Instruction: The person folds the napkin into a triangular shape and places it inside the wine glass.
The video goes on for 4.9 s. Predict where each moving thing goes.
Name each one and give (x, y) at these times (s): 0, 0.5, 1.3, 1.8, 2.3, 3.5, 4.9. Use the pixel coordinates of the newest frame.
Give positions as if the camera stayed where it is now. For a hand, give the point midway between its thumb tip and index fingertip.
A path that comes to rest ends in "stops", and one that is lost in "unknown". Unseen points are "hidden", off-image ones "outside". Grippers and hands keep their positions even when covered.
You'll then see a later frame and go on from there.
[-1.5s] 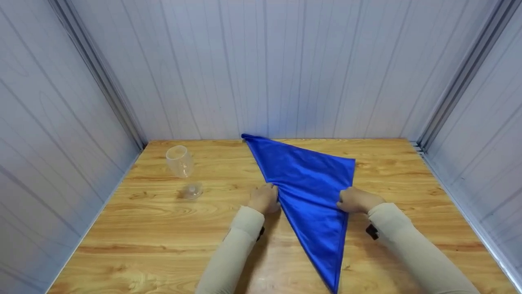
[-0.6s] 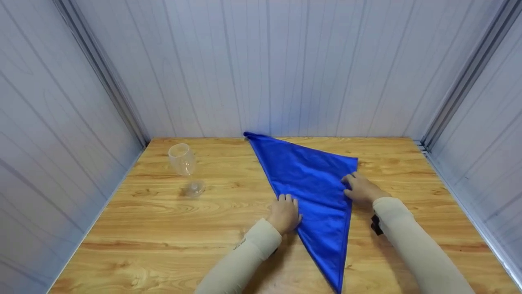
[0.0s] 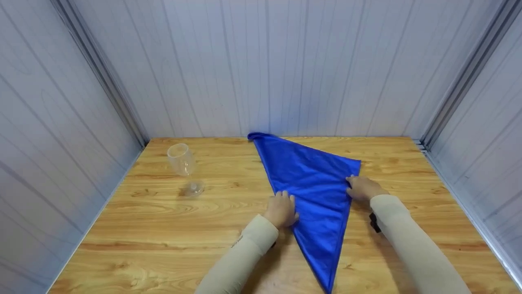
blue cloth napkin: (312, 188) (310, 190) (304, 194) (302, 194) (300, 196) stops
left hand: (291, 206) (285, 202) (278, 197) (276, 196) (274, 192) (270, 188) (269, 189)
right hand: (343, 181) (345, 185) (347, 196) (345, 196) (342, 201) (333, 210) (336, 194)

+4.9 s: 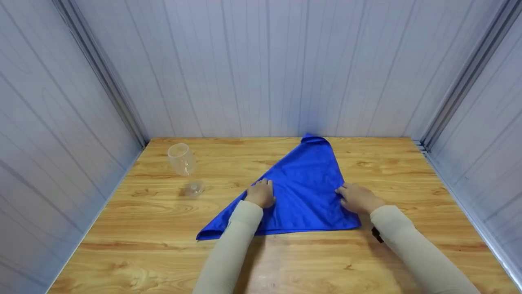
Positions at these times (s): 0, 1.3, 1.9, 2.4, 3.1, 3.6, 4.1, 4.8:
left hand: (269, 189) (280, 210) (277, 202) (275, 199) (273, 194) (271, 192) (273, 200) (272, 199)
right hand: (336, 194) (337, 196) (339, 202) (340, 204) (338, 208) (336, 211) (336, 211) (330, 217)

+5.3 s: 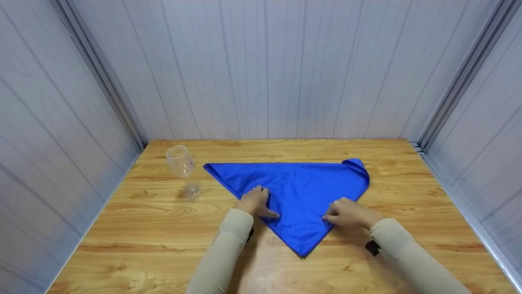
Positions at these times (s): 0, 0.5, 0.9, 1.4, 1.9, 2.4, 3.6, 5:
left hand: (271, 203) (270, 203) (270, 202) (270, 202) (271, 202) (271, 202) (278, 209) (298, 249)
right hand: (327, 220) (334, 191) (348, 182) (361, 179) (361, 179) (351, 181) (315, 211) (306, 246)

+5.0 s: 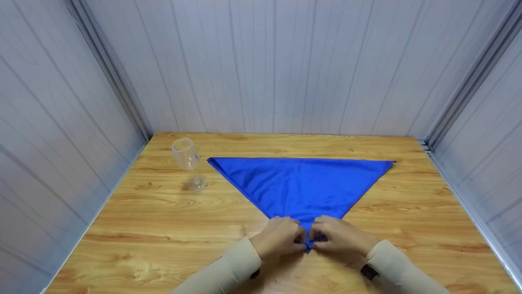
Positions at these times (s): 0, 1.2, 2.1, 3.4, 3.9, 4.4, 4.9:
left hand: (301, 244) (301, 247) (300, 241) (299, 234) (299, 231) (297, 228) (298, 233)
right hand: (310, 242) (311, 246) (310, 241) (306, 239) (306, 231) (307, 227) (309, 228)

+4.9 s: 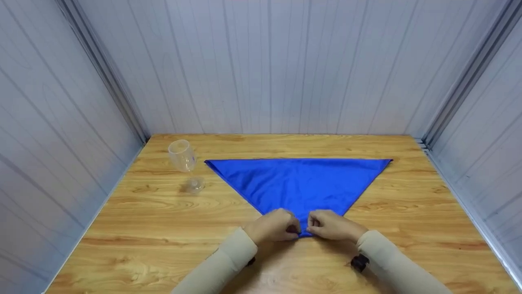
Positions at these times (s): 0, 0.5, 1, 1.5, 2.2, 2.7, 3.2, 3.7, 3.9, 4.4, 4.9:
left hand: (296, 233) (296, 232) (294, 226) (294, 226) (292, 224) (292, 222) (290, 223) (291, 227) (291, 223) (290, 216) (289, 216)
right hand: (306, 228) (306, 226) (307, 225) (311, 231) (311, 222) (311, 221) (311, 220) (312, 220) (312, 219) (312, 217) (316, 224)

